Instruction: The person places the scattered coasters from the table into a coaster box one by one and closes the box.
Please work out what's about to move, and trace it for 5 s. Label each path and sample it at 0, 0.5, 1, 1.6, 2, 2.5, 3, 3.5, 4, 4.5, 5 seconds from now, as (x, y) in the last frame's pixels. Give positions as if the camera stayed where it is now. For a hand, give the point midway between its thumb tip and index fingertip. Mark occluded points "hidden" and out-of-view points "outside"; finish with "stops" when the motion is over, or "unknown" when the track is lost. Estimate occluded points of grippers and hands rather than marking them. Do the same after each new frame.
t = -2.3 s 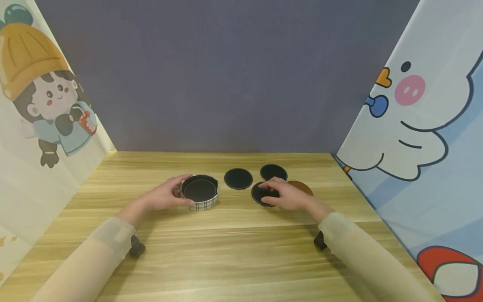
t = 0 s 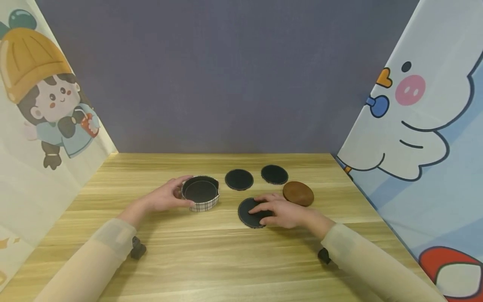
black round coaster: (254, 212) (252, 215) (250, 218) (249, 218) (249, 218) (250, 218) (250, 214) (245, 206) (240, 197) (231, 191) (220, 188)
right hand: (258, 220) (255, 223) (252, 221) (248, 221) (249, 220) (249, 221) (251, 216) (244, 206) (239, 197) (230, 190) (219, 189)

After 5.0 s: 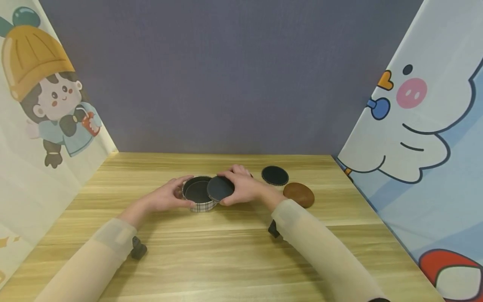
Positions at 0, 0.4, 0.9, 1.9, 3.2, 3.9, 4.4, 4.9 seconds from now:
black round coaster: (221, 189) (211, 187) (202, 188) stops
black round coaster: (240, 179) (240, 179) (240, 179) (240, 179) (240, 179) (239, 179) (239, 181) (242, 189)
right hand: (220, 189) (210, 187) (201, 188) (197, 190) (224, 179) (235, 182) (236, 185) (236, 194)

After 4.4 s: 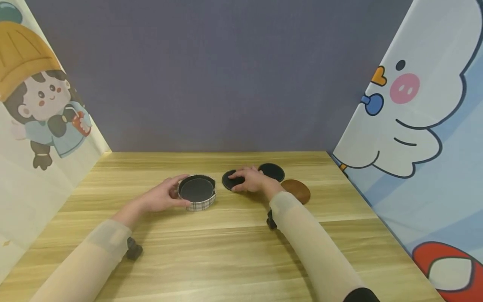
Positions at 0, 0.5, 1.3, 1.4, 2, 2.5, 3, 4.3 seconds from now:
black round coaster: (235, 180) (237, 188) (242, 201) (242, 203) (244, 209) stops
right hand: (232, 184) (233, 192) (238, 208) (238, 210) (240, 217) (241, 215) (244, 210) (240, 213)

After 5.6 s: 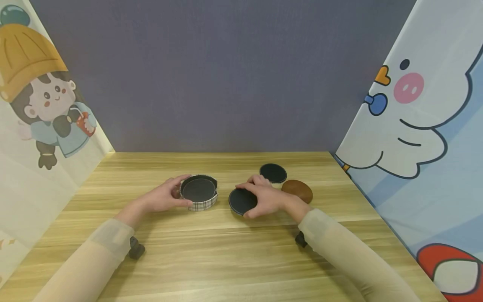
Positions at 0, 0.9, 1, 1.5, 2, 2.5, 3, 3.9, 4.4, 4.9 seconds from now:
black round coaster: (244, 201) (234, 195) (232, 194) (221, 189) (209, 187) (197, 187) (195, 188) (197, 189) stops
right hand: (242, 202) (233, 194) (231, 193) (220, 189) (207, 187) (196, 187) (194, 187) (196, 187) (217, 182) (246, 182)

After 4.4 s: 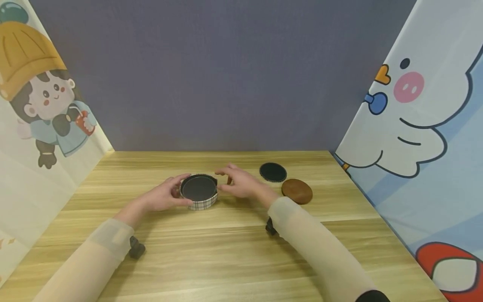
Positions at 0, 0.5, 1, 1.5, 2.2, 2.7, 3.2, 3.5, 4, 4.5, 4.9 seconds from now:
black round coaster: (273, 172) (273, 172) (272, 172) (273, 171) (272, 172) (271, 172) (265, 179) (260, 184) (256, 194) (256, 201) (253, 207)
right hand: (217, 181) (246, 181) (272, 176) (278, 172) (271, 172) (270, 173) (263, 180) (258, 187) (254, 198) (253, 203) (250, 207)

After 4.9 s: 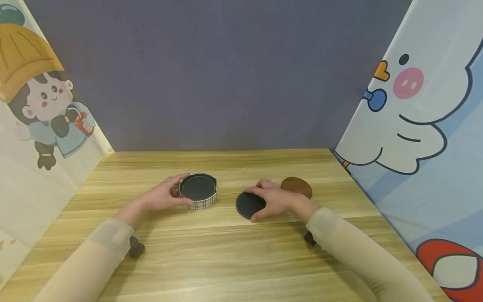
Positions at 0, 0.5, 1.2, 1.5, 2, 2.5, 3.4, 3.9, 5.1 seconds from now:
black round coaster: (252, 206) (247, 211) (244, 212) (242, 209) (234, 200) (222, 192) (200, 185) stops
right hand: (249, 206) (244, 213) (242, 213) (240, 210) (232, 199) (220, 191) (200, 184) (195, 186) (196, 187)

